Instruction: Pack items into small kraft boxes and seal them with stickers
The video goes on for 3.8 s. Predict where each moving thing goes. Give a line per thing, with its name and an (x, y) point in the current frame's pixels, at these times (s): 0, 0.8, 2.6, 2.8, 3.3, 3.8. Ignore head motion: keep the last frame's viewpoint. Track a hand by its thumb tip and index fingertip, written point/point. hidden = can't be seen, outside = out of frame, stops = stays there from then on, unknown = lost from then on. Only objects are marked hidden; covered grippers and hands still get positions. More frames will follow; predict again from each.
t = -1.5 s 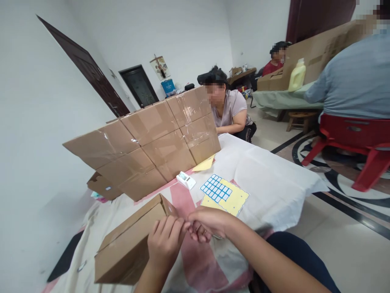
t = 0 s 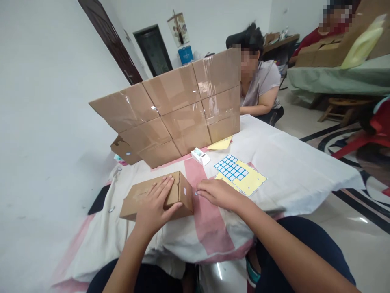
small closed kraft box: (157, 198) (156, 200) (278, 133) (272, 130) (267, 120) (267, 120)
left hand: (180, 201)/(175, 179) (175, 216)/(173, 187) (198, 230)/(202, 217) (190, 231)/(195, 223) (117, 169)/(117, 166) (122, 159)/(121, 158)
right hand: (198, 193)/(202, 196) (184, 204)/(185, 204) (271, 151)/(324, 135) (254, 143)/(294, 133) (148, 165)/(146, 155) (130, 157)/(134, 146)

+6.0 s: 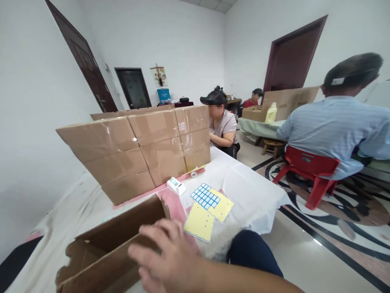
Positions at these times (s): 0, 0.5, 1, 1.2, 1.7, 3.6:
small kraft box with loose flaps: (113, 248) (122, 255) (132, 242) (131, 244) (137, 261) (131, 251)
pink and blue wet wipes pack: hidden hidden (118, 204) (61, 208) (136, 218) (144, 225)
right hand: (139, 276)/(128, 250) (153, 243)/(153, 235) (162, 232)/(161, 231) (162, 234)/(160, 233) (165, 233)/(165, 233) (163, 236)/(161, 236)

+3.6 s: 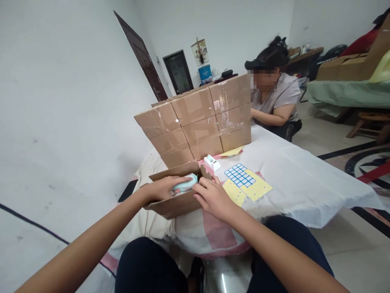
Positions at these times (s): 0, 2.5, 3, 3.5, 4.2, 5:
small kraft box with loose flaps: (175, 195) (174, 211) (176, 207) stops
right hand: (196, 194)/(195, 193) (193, 207)/(189, 200) (192, 209)/(189, 203) (196, 205)/(191, 202) (196, 207)/(191, 204) (196, 204)/(191, 200)

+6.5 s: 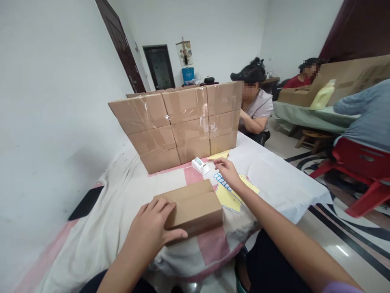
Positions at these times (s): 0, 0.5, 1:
right hand: (216, 166)/(213, 164) (201, 161)/(202, 163) (199, 160)/(200, 160)

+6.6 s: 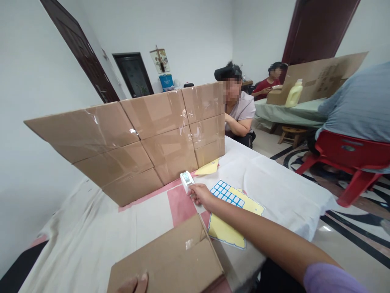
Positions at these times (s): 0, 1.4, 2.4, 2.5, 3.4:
small kraft box with loose flaps: hidden (168, 281) outside outside outside
small white tape dispenser: (187, 181) (186, 187) (198, 195) stops
right hand: (189, 188)/(189, 190) (188, 179)/(194, 186) outside outside (185, 271)/(172, 248)

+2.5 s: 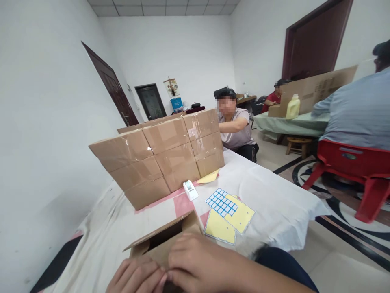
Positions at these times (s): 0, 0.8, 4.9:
small kraft box with loose flaps: (165, 248) (170, 255) (175, 231)
right hand: (169, 279)/(176, 280) (180, 241)/(172, 229) (214, 174)/(214, 179)

